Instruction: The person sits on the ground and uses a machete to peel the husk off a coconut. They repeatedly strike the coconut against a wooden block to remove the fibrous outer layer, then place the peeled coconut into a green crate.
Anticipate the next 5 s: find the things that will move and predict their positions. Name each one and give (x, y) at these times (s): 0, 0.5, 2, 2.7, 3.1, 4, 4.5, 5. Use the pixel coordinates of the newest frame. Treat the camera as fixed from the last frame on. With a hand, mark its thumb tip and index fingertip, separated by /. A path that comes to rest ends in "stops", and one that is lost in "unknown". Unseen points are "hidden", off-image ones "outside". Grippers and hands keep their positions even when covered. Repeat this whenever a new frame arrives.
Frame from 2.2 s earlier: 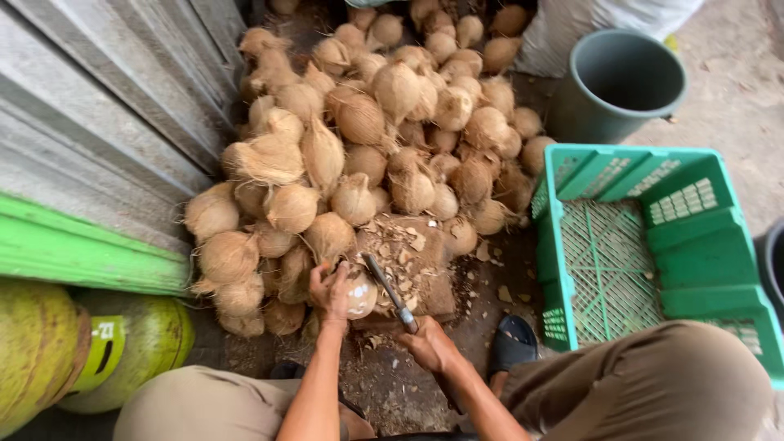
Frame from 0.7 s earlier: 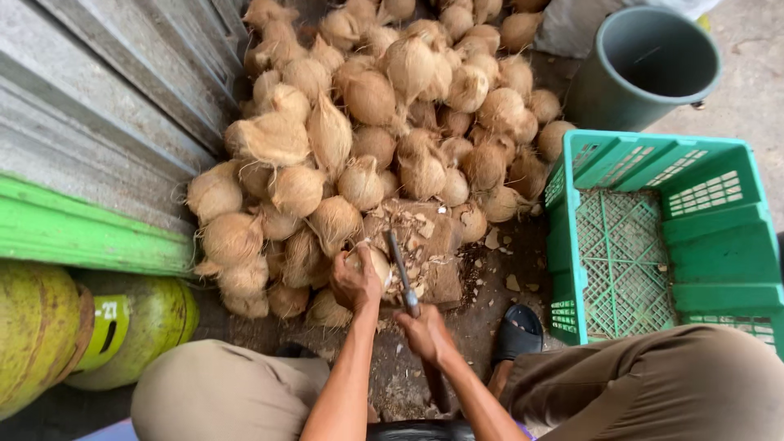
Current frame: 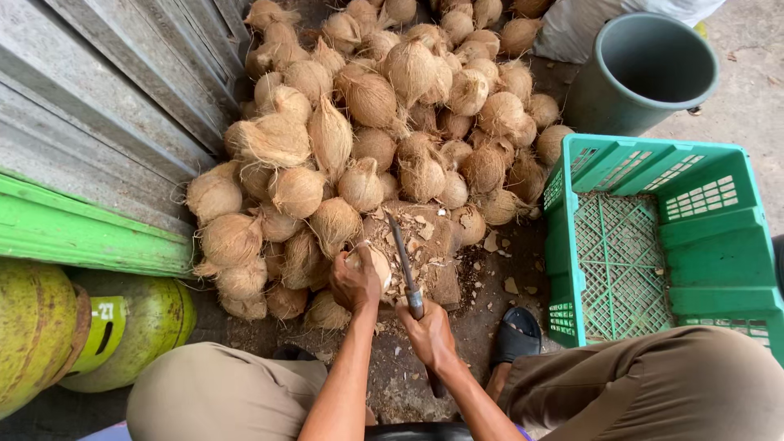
left hand: (362, 243)/(352, 256) (363, 245)/(355, 254) (385, 259)/(333, 232) (354, 242)/(338, 246) (353, 244)/(337, 245) (360, 242)/(344, 246) stops
right hand: (402, 306)/(412, 322) (404, 303)/(413, 316) (404, 310)/(412, 324) (394, 314)/(407, 329) (399, 315)/(397, 324) (392, 314)/(406, 329) (408, 308)/(421, 323) (408, 300)/(414, 312)

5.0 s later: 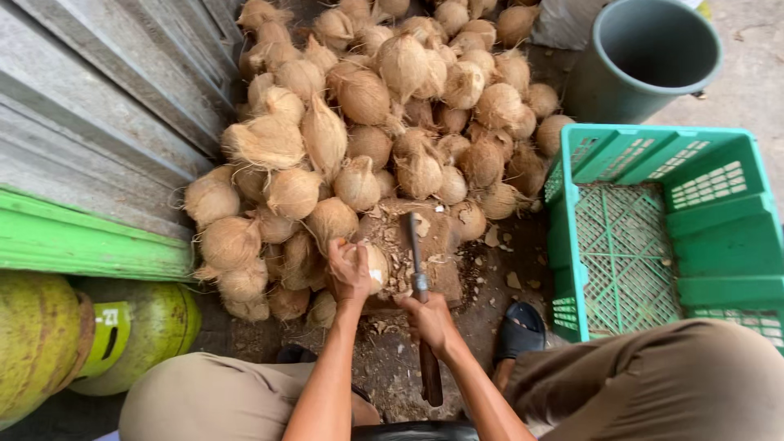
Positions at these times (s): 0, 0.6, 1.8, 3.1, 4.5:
partly shelled coconut: (368, 268) (364, 270) (369, 282) (371, 273) (375, 283)
machete with long wooden handle: (421, 296) (421, 294) (413, 317) (429, 298) (420, 305)
left hand: (362, 243)/(345, 243) (363, 248)/(346, 242) (362, 246)/(347, 237) (379, 265)/(355, 253) (367, 252)/(359, 257)
right hand: (407, 302)/(414, 314) (404, 302)/(414, 316) (394, 317)/(399, 329) (416, 304)/(426, 308) (406, 304)/(416, 322)

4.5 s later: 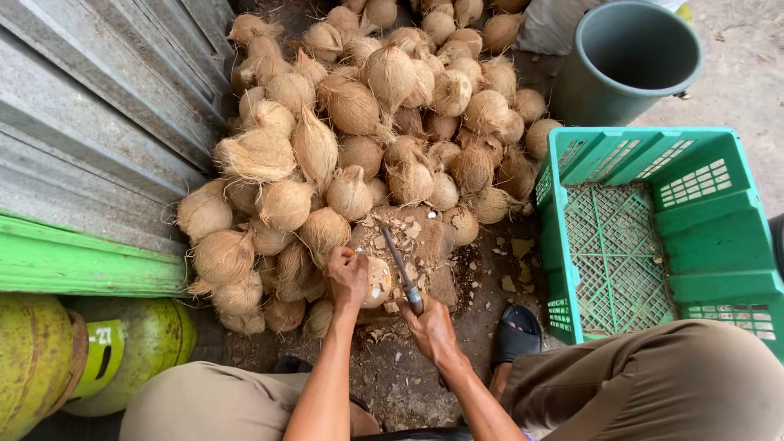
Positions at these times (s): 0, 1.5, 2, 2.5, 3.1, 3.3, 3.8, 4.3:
left hand: (362, 250)/(354, 255) (346, 242)/(347, 247) (349, 245)/(344, 250) (347, 247)/(342, 254) (376, 260)/(345, 244) (365, 252)/(336, 252) (350, 245)/(355, 256) (350, 245)/(356, 258)

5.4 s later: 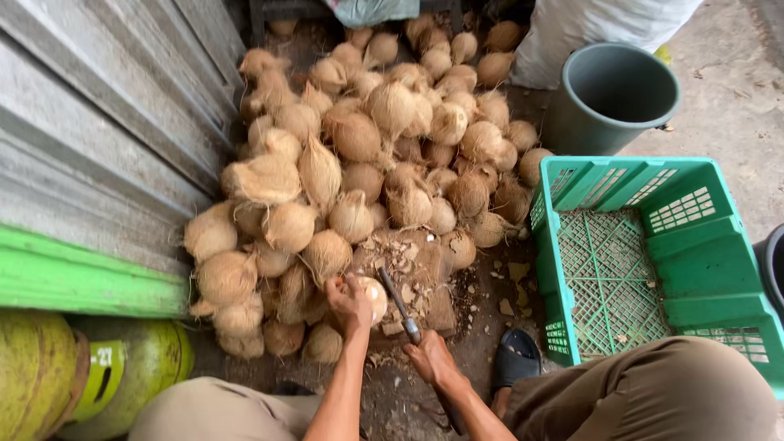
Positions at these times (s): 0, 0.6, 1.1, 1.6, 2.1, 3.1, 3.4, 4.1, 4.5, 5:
machete with long wooden handle: (414, 334) (417, 320) (423, 320) (420, 338) (419, 324) (419, 328) (411, 336) (423, 319) (422, 315) (413, 334)
left hand: (348, 274)/(340, 279) (368, 287)/(345, 272) (355, 280)/(350, 277) (356, 264)/(355, 279) (348, 273)/(351, 276) (345, 280)/(342, 285) (347, 276)/(346, 286) (340, 281)/(339, 292) stops

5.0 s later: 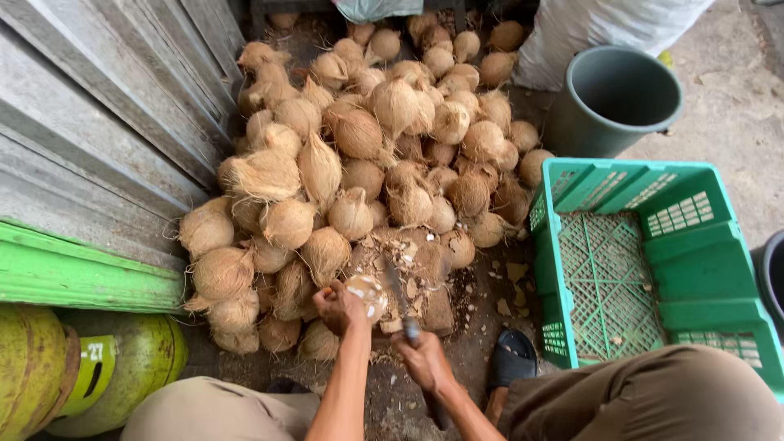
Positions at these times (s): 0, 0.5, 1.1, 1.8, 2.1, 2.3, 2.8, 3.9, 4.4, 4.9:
machete with long wooden handle: (412, 332) (420, 328) (425, 317) (405, 339) (431, 311) (423, 317) (400, 328) (415, 326) (410, 320) (408, 329)
left hand: (334, 278)/(336, 289) (333, 276)/(332, 287) (329, 281)/(329, 292) (342, 270)/(324, 296) (357, 276)/(319, 262) (342, 268)/(327, 271) (346, 266)/(326, 274) (346, 271)/(323, 273) (340, 267)/(321, 274) (359, 269)/(335, 273)
right hand: (400, 336)/(401, 345) (403, 325)/(407, 339) (404, 322)/(412, 341) (393, 346)/(402, 361) (412, 318)/(422, 335) (403, 321)/(418, 340) (394, 326)/(403, 342) (400, 332)/(407, 342) stops

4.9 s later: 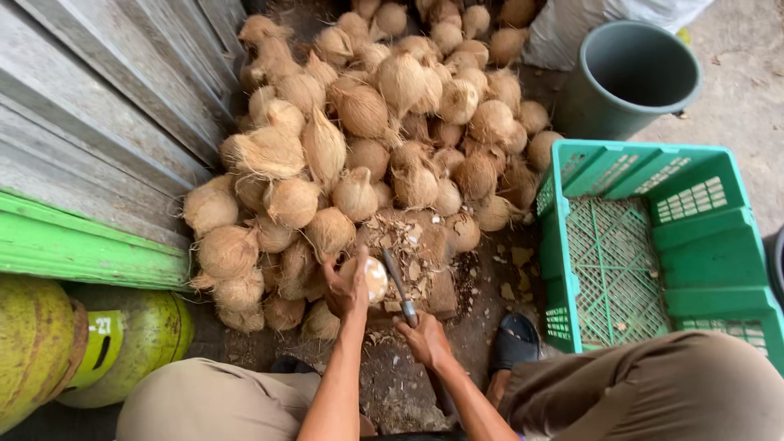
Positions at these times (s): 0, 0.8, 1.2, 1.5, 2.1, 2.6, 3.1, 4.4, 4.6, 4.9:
machete with long wooden handle: (410, 316) (414, 309) (415, 309) (410, 307) (415, 304) (421, 307) (411, 302) (414, 302) (419, 295) (416, 316)
right hand: (400, 320)/(410, 333) (399, 313)/(410, 329) (405, 305)/(410, 324) (397, 313)/(404, 329) (402, 304)/(398, 314) (406, 302)/(412, 316) (401, 303)/(405, 317) (401, 300)/(408, 316) (405, 300)/(413, 317) (399, 313)/(400, 314)

